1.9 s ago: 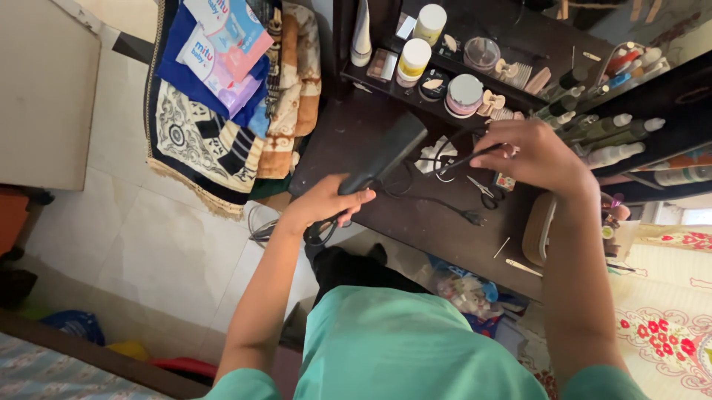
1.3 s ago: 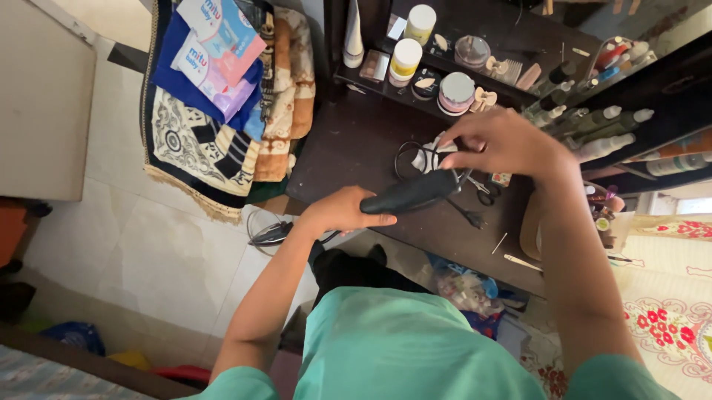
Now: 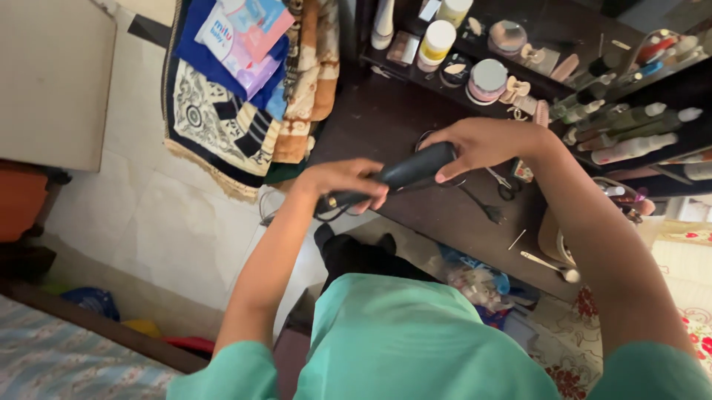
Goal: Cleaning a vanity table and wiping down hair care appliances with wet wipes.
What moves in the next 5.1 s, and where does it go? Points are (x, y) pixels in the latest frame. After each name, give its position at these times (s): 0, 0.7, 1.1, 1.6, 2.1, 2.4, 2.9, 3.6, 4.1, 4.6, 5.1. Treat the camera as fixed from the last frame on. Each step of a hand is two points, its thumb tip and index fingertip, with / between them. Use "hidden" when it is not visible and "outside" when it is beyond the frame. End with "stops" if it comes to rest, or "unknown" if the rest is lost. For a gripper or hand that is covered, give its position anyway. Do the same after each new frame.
black hair straightener with cord: (387, 180) (387, 186) (397, 169) (333, 143) (379, 179) (374, 176) (366, 160) (385, 186) (352, 139) (375, 167) (359, 134)
left hand: (384, 198)/(391, 197) (401, 202)/(392, 196) (413, 194)/(400, 185) (356, 143)/(353, 132) (396, 192)/(402, 177) (396, 187)/(409, 165) (384, 156)/(380, 146) (395, 198)/(411, 181) (373, 142)/(366, 129) (386, 169)/(391, 158) (384, 148)/(371, 136)
right hand: (439, 184)/(422, 162) (465, 171)/(458, 159) (407, 160)/(403, 166) (448, 196)/(457, 195) (434, 118)/(432, 117) (427, 146)/(422, 145) (413, 201)/(416, 198) (423, 157)/(421, 157) (395, 194)/(401, 205) (420, 141)/(424, 133) (402, 170)/(403, 191)

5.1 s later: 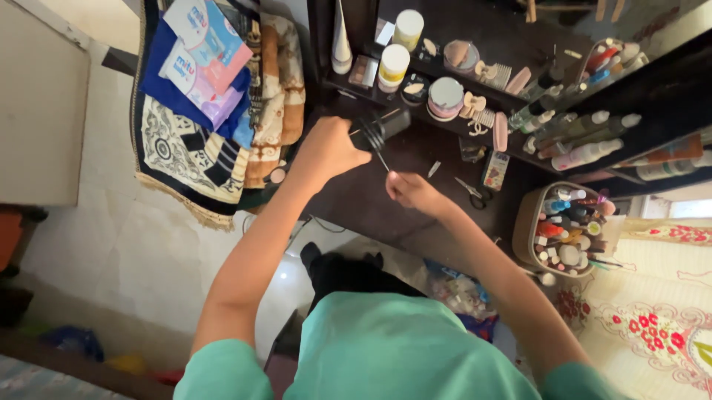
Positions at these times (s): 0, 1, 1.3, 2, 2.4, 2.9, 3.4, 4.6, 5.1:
black hair straightener with cord: (343, 144) (376, 182) (338, 134) (373, 176) (362, 162) (350, 149) (381, 189) (387, 183) (367, 164)
left hand: (369, 157)/(355, 146) (387, 204)/(383, 182) (362, 147)/(349, 134) (385, 191)/(382, 173) (378, 181)/(364, 164) (360, 159)/(353, 138) (384, 207)/(382, 186) (388, 205)/(380, 187) (377, 160)/(378, 162)
right hand: (389, 176)/(391, 197) (389, 171)/(389, 178) (373, 197)/(378, 203) (393, 134)/(393, 128) (386, 179)/(390, 182) (384, 189)/(382, 195) (399, 161)/(402, 159) (401, 158)/(397, 158) (420, 167)/(410, 164)

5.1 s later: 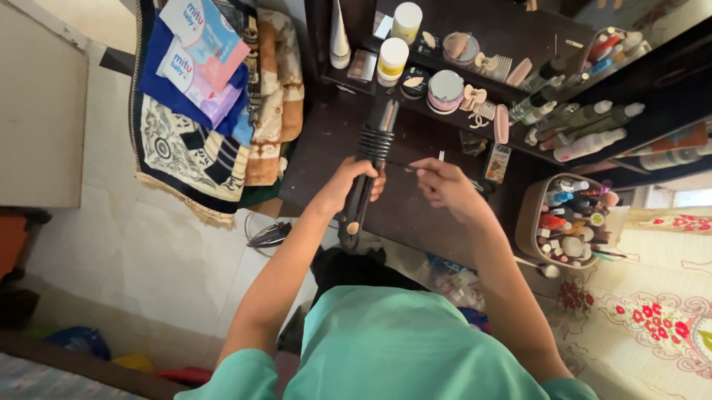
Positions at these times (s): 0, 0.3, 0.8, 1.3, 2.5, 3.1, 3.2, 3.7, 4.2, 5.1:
black hair straightener with cord: (367, 172) (395, 166) (404, 157) (398, 151) (398, 158) (400, 161) (402, 162) (400, 154) (395, 160) (449, 180)
left hand: (376, 168)/(378, 169) (403, 177)/(406, 180) (420, 161)/(405, 145) (416, 150)/(390, 131) (410, 162)/(388, 137) (412, 165)/(393, 138) (414, 166)/(394, 138) (410, 158)/(392, 133) (405, 162)/(386, 141) (454, 192)/(440, 159)
right hand: (420, 174)/(410, 171) (445, 179)/(433, 174) (430, 190)/(428, 178) (406, 200)/(425, 178) (399, 211)/(396, 205) (397, 212)/(395, 209) (396, 210)/(395, 208) (399, 206)/(394, 200) (387, 207)/(386, 202) (482, 187)/(475, 184)

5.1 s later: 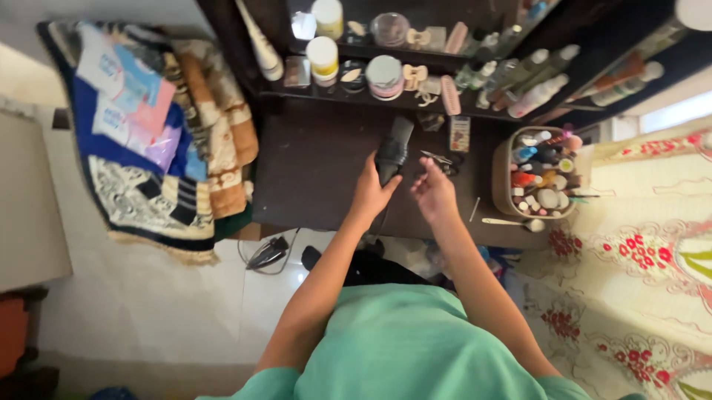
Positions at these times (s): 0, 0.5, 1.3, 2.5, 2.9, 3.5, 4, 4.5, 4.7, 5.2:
black hair straightener with cord: (389, 167) (461, 180) (490, 157) (487, 131) stops
crumpled white wet wipe: hidden hidden hidden hidden hidden hidden (366, 213) (385, 243) (419, 252) hidden
clear plastic trash bag: (434, 262) (434, 262) (434, 262) (434, 262) (434, 262) (434, 262) (434, 262) (434, 262) (434, 262) (537, 226)
left hand: (401, 175)/(377, 148) (483, 186)/(462, 161) (512, 155)/(516, 150) (372, 199)/(378, 195) (371, 214)/(377, 211) (341, 257)/(337, 253) (359, 232)/(357, 222) (380, 249)/(383, 250) (415, 253)/(420, 255) (467, 233)/(459, 230)
right hand: (430, 162)/(423, 161) (460, 217)/(500, 200) (509, 169)/(529, 148) (448, 170)/(457, 147) (453, 178)/(464, 158) (372, 266)/(373, 260) (366, 252)/(366, 248) (383, 255)/(391, 248) (429, 265)/(433, 260) (511, 234)/(513, 228)

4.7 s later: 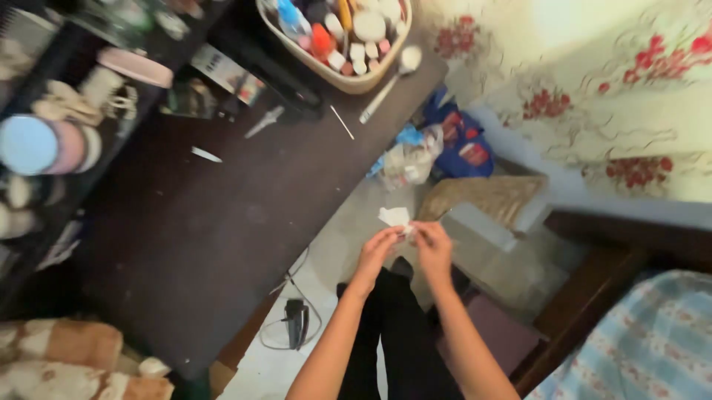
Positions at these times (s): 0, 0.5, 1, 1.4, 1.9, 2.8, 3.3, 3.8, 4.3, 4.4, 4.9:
clear plastic trash bag: (409, 161) (425, 115) (445, 111) (450, 119) (453, 121) (441, 142) (445, 123) (434, 173) stops
left hand: (390, 232)/(399, 224) (416, 142)/(409, 144) (416, 139)/(406, 139) (410, 140)/(407, 140) (415, 132)/(416, 130) (410, 145)/(401, 125) (423, 139)/(407, 121) (425, 188)/(420, 177) (235, 339)/(201, 334) (216, 362)/(182, 364) outside
right hand: (416, 229)/(412, 219) (450, 96)/(446, 86) (431, 128)/(422, 114) (427, 145)/(417, 132) (413, 157)/(413, 143) (476, 140)/(478, 146) (483, 107)/(484, 111) (461, 139)/(473, 116) (236, 338)/(214, 327) (212, 357)/(206, 342) outside

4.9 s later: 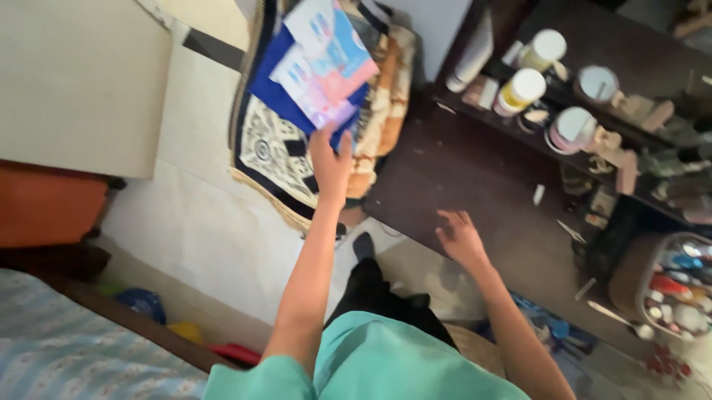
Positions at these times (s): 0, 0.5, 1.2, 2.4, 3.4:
purple baby wipes pack: (311, 91) (319, 111) (406, 195) (487, 166) (547, 161)
blue and pink baby wipes pack: (332, 47) (332, 47) (477, 196) (508, 229) (508, 229)
folded blue fabric bag: (287, 98) (287, 98) (287, 98) (275, 100) (496, 344)
left hand: (350, 137)/(331, 126) (324, 97)/(304, 101) (397, 169)/(400, 171) (321, 135)/(323, 129) (525, 334)/(525, 285)
right hand: (438, 229)/(439, 209) (393, 156)/(392, 139) (482, 212)/(482, 213) (468, 157)/(475, 156) (545, 375)/(531, 358)

